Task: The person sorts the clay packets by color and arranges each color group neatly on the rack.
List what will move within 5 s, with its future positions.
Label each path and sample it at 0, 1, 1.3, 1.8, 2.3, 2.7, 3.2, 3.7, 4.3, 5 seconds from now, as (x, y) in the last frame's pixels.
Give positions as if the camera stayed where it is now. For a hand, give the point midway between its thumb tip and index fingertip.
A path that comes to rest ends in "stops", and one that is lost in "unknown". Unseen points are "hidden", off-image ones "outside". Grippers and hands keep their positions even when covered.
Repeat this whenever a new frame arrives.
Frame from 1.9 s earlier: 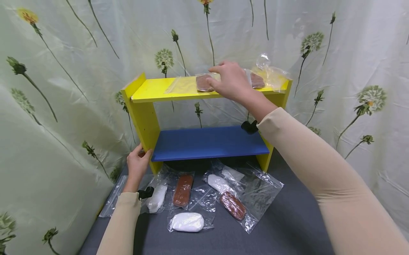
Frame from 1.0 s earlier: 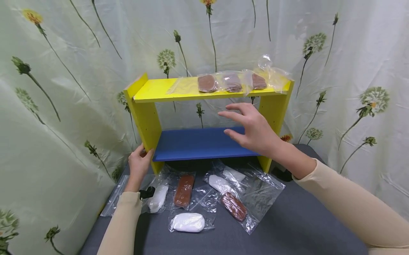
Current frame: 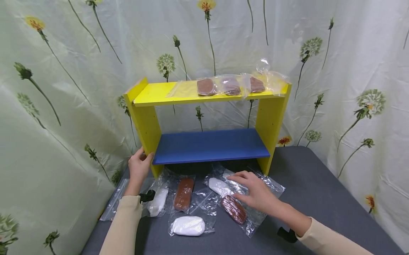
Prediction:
brown clay packet in clear bag: (234, 209) (233, 209) (233, 209) (233, 211) (230, 203) (231, 189) (232, 165) (234, 142) (220, 106) (193, 62)
right hand: (228, 189) (230, 210) (229, 212) (229, 211) (229, 202) (231, 191) (233, 169) (233, 146) (218, 109) (189, 61)

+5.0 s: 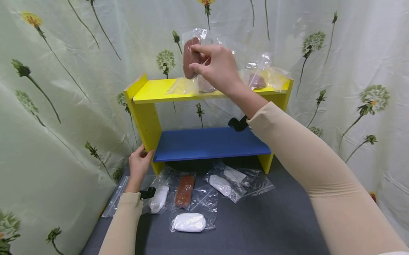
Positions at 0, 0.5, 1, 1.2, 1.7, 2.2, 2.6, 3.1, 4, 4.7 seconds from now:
brown clay packet in clear bag: (192, 58) (183, 73) (180, 85) stops
left hand: (149, 146) (149, 146) (149, 146) (149, 146) (148, 146) (149, 145) (148, 146) (148, 146) (139, 151) (174, 179)
right hand: (188, 57) (179, 71) (184, 87) (186, 85) (182, 85) (195, 92) (204, 88) (209, 82) (266, 111) (279, 130)

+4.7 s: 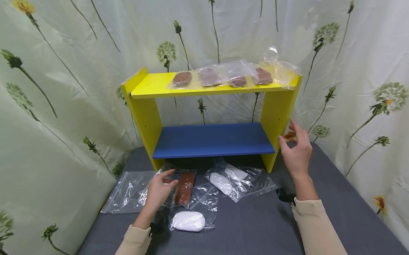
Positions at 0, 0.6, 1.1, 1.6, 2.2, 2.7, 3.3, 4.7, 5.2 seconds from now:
brown clay packet in clear bag: (185, 189) (186, 188) (186, 189) (188, 189) (192, 189) (189, 187) (185, 179) (107, 92) (128, 74)
left hand: (173, 177) (180, 186) (184, 187) (187, 187) (190, 188) (186, 187) (179, 179) (98, 94) (122, 71)
right hand: (285, 129) (275, 141) stops

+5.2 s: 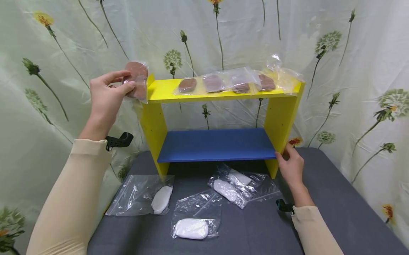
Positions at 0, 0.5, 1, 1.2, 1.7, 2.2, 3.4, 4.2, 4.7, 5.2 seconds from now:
brown clay packet in clear bag: (136, 81) (146, 88) (145, 88) (148, 84) (166, 86) stops
left hand: (131, 78) (138, 78) (143, 97) (147, 88) (169, 89) (166, 89) (156, 114) (157, 160) (161, 186) (165, 197)

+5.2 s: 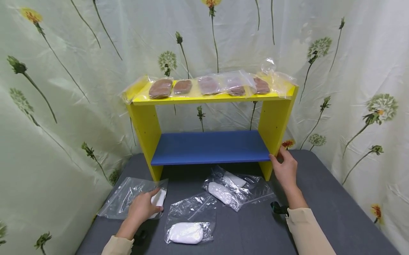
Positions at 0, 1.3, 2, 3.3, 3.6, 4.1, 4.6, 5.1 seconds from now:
white clay packet in clear bag: (157, 203) (161, 199) (177, 184) (175, 150) (174, 150) (174, 148) stops
left hand: (158, 200) (162, 193) (177, 178) (170, 144) (172, 145) (177, 154) (173, 152) (172, 151)

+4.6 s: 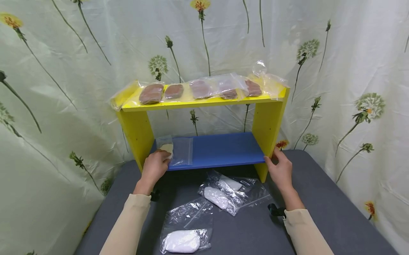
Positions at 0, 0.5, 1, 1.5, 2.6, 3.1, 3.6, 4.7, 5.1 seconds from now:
white clay packet in clear bag: (181, 242) (181, 242) (181, 242) (181, 242) (183, 242) (184, 243) (184, 239) (189, 235) (193, 221)
left hand: (167, 158) (166, 157) (170, 159) (174, 174) (187, 238) (188, 246) (187, 243) (189, 237) (190, 225)

